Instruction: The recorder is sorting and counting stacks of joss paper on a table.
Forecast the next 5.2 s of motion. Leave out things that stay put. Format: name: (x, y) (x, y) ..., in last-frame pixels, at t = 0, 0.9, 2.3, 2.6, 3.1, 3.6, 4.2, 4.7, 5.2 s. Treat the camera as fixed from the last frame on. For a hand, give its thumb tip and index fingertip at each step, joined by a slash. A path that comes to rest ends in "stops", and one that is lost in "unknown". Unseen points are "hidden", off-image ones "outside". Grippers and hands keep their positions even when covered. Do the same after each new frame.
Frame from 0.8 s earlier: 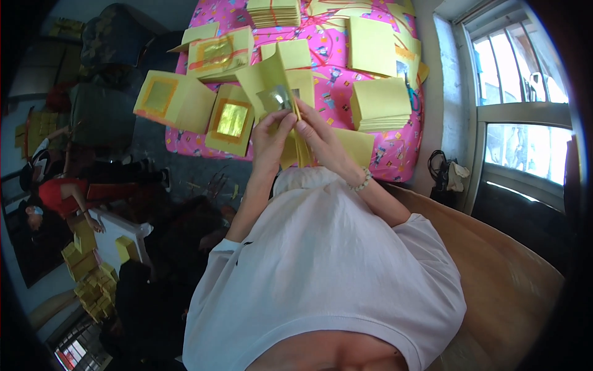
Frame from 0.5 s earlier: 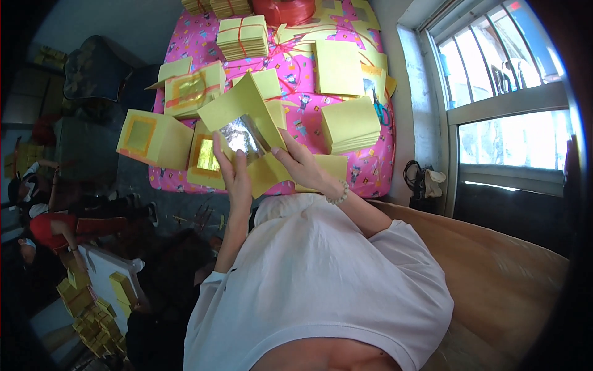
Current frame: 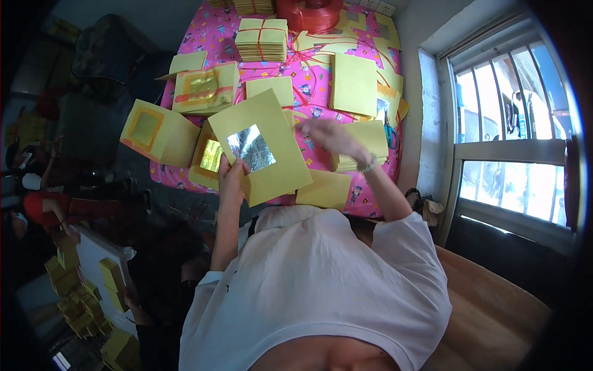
bunch of yellow joss paper with silver foil: (258, 147) (258, 160) (233, 160) (230, 162) (236, 169) (256, 165) stops
plain yellow joss paper sheet: (355, 83) (355, 83) (336, 70) (273, 140) (274, 155) (283, 147) hidden hidden hidden
left hand: (240, 160)/(237, 151) (242, 171)/(239, 163) (230, 175)/(229, 163) (226, 179)/(228, 166) (228, 184)/(227, 170) (239, 179)/(236, 168) (233, 171)/(233, 163) (232, 174)/(235, 168) (232, 174)/(240, 170)
right hand: (307, 132)/(301, 126) (353, 113)/(349, 93) (356, 89)/(345, 76) (294, 175)/(279, 163) (298, 173)/(299, 149) (300, 166)/(299, 164) (297, 170)/(296, 164) (289, 177)/(299, 168) (273, 215)/(265, 190)

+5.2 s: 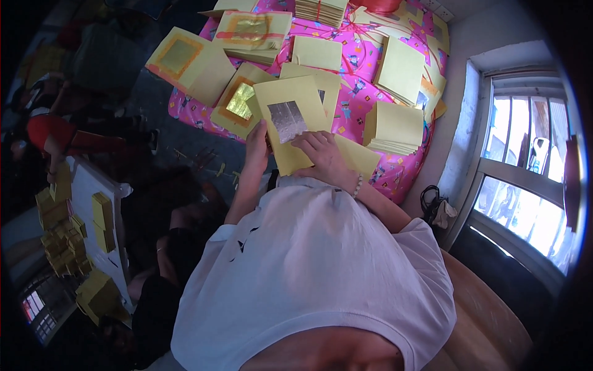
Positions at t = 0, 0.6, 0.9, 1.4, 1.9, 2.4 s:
bunch of yellow joss paper with silver foil: (291, 121) (294, 118) (294, 117) (290, 120) (234, 115) (299, 118)
left hand: (262, 121)/(270, 121) (268, 121)/(277, 122) (272, 120)/(283, 122) (273, 124)/(269, 114) (215, 131)/(210, 121) (274, 121)/(271, 112)
right hand: (299, 173)/(298, 144) (288, 169)/(295, 144) (287, 165)/(299, 142) (322, 141)/(322, 132) (302, 145)/(299, 135) (342, 121)/(344, 118)

